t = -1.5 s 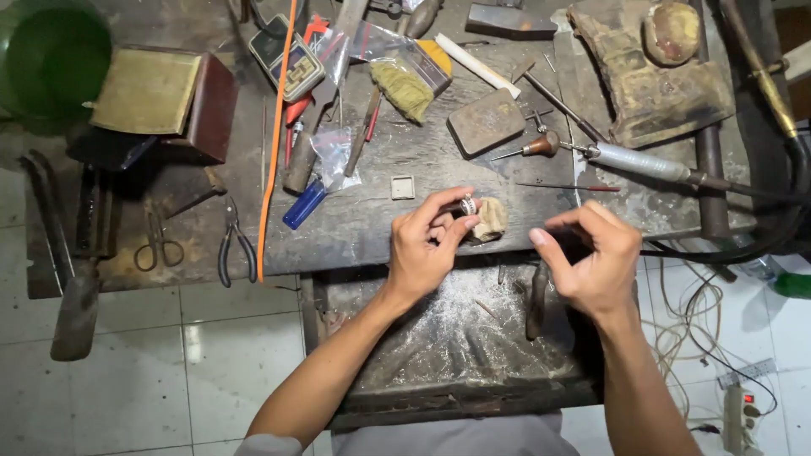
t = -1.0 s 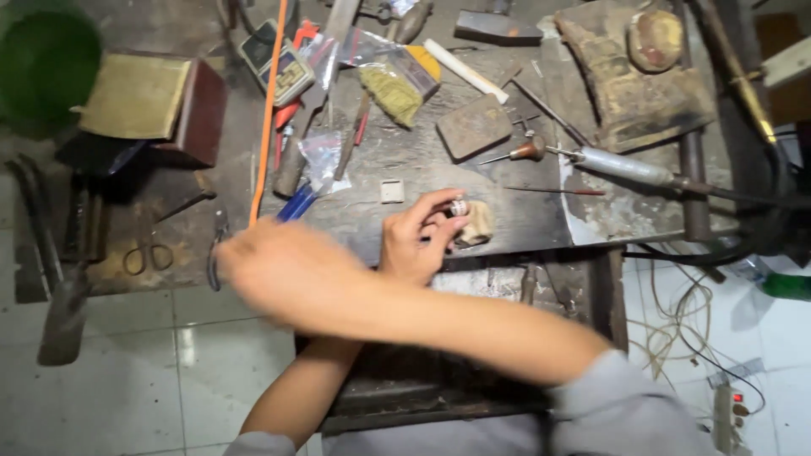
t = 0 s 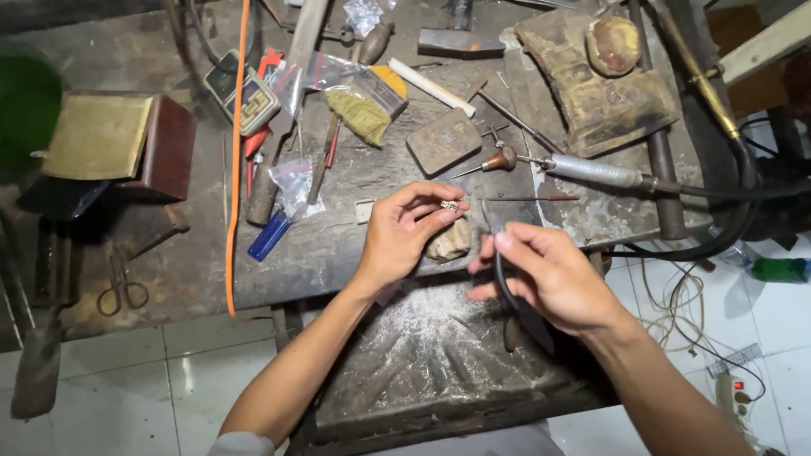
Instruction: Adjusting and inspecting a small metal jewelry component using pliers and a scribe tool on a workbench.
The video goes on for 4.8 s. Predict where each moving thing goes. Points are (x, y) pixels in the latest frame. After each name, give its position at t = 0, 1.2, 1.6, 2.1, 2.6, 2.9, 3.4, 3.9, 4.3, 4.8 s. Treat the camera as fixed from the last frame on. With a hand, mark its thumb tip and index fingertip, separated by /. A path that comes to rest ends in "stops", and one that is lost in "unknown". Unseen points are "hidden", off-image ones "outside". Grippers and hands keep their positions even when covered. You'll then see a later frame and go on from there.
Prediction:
black-handled pliers: (504, 272) (488, 252) (490, 254) (486, 246) stops
right hand: (497, 238)/(481, 261) (483, 243)/(469, 269) (484, 241)/(472, 269) (480, 242)/(480, 271) (482, 243)/(481, 271) (480, 243)/(478, 274) (480, 239)/(467, 272) (478, 241)/(470, 272) (481, 242)/(479, 272) (478, 239)/(474, 277)

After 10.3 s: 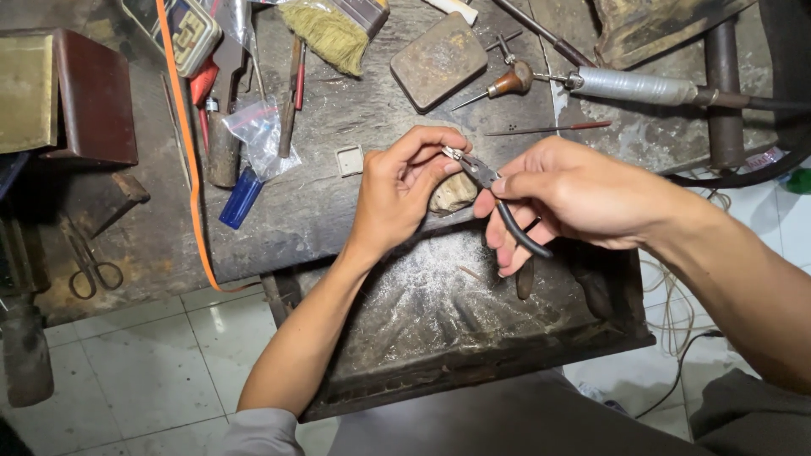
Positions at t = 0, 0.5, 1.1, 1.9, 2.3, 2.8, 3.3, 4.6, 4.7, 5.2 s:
black-handled pliers: (499, 203) (501, 204) (502, 205) (501, 198) (526, 177) (553, 17) (512, 2) (526, 22) stops
left hand: (457, 161)/(462, 144) (457, 159)/(461, 148) (456, 159)/(464, 148) (455, 159)/(466, 150) (456, 158)/(458, 141) (461, 166)/(461, 135) (457, 158)/(461, 127) (462, 167)/(468, 144) (461, 167)/(467, 141) (455, 162)/(450, 125)
right hand: (493, 187)/(480, 223) (490, 191)/(481, 220) (495, 188)/(479, 225) (497, 191)/(493, 219) (528, 153)/(496, 179) (561, 45)/(546, 12) (508, 19)/outside (468, 161)/(470, 158) (469, 162)/(471, 159) (469, 158)/(471, 144)

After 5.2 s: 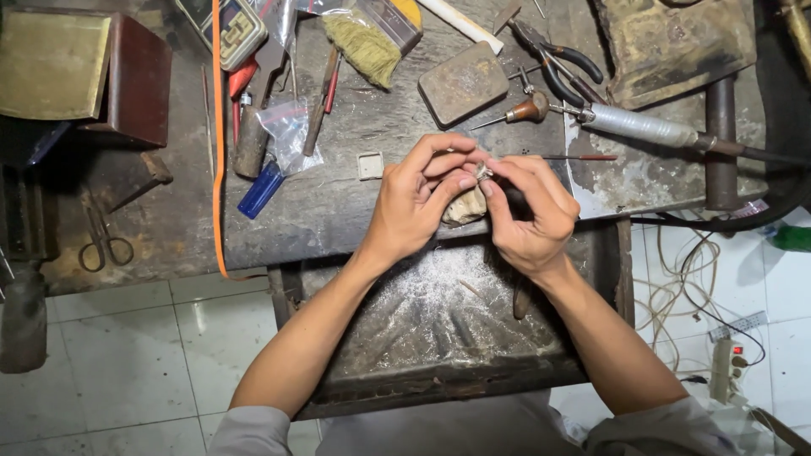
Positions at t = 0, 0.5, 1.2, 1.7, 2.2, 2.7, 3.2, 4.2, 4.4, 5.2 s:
small silver ring: (483, 172) (485, 173) (486, 178) (484, 176) (469, 169) (470, 167) (471, 165) (458, 171) stops
jeweler's saw with wooden handle: (520, 299) (520, 299) (520, 299) (520, 299) (520, 299) (520, 299) (520, 299) (577, 226) (479, 202) (448, 197)
left hand: (474, 176)/(473, 142) (473, 175)/(473, 150) (477, 177)/(484, 168) (478, 180)/(482, 169) (477, 183)/(474, 151) (457, 173)/(456, 164) (474, 175)/(471, 162) (450, 180)/(450, 178) (441, 177)/(447, 182) (429, 181)/(445, 179)
right hand: (487, 174)/(490, 161) (484, 173)/(495, 166) (489, 175)/(497, 171) (493, 174)/(497, 171) (535, 80)/(536, 52) (409, 34)/(380, 16) (523, 265)/(546, 258) (548, 325)/(556, 275) (514, 286)/(504, 248) (481, 266)/(478, 237)

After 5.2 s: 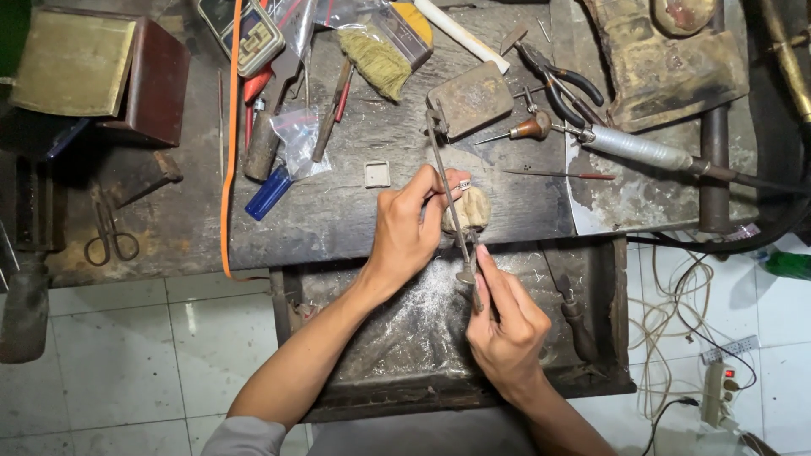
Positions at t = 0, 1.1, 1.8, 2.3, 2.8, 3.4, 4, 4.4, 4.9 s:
jeweler's saw with wooden handle: (454, 209) (456, 219) (457, 229) (459, 207) (475, 239) (466, 204) (464, 209) (466, 220) (497, 233)
right hand: (482, 277)/(480, 249) (485, 290)/(483, 260) (484, 302)/(484, 272) (483, 285)/(485, 252) (484, 312)/(495, 283) (480, 280)/(483, 254) (486, 285)/(486, 254) (488, 297)/(489, 267) (497, 304)/(507, 286)

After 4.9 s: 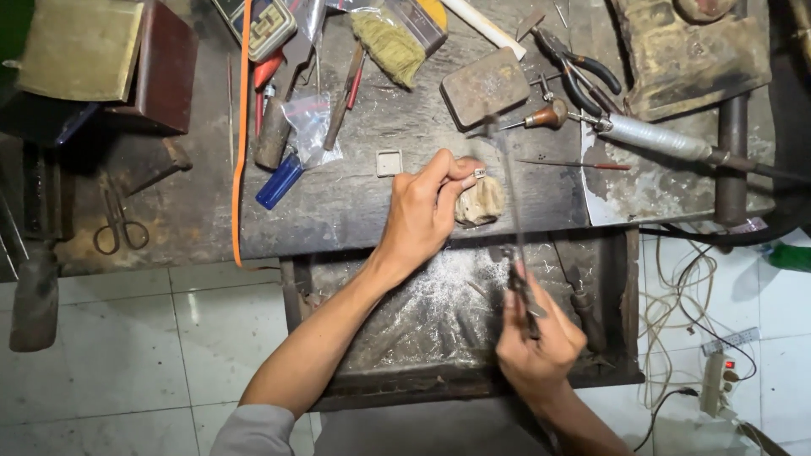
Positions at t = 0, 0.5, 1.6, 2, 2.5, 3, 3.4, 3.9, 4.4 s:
small silver ring: (479, 172) (478, 177) (435, 211) (437, 224) (441, 232) (442, 232) (443, 232) (438, 232) (432, 221)
jeweler's saw with wooden handle: (514, 222) (517, 329) (482, 314) stops
yellow-handled paintbrush: (399, 37) (399, 37) (399, 37) (383, 36) (406, 28) (482, 199) (516, 217) (502, 221) (575, 256)
clear zip bag with red stripe: (366, 6) (366, 6) (366, 6) (366, 6) (356, 5) (350, 49) stops
left hand: (459, 176)/(462, 183) (467, 182)/(468, 178) (442, 218)/(430, 196) (441, 230)/(431, 204) (442, 235)/(435, 211) (442, 233)/(426, 201) (443, 236)/(433, 215) (437, 236)/(429, 215) (442, 241)/(432, 205)
right hand: (509, 293)/(520, 275) (564, 336)/(568, 306) (389, 40)/outside (381, 66)/outside (390, 49)/outside (516, 200)/(528, 166) (543, 225)/(550, 210) (534, 230)/(531, 221) (587, 263)/(618, 226)

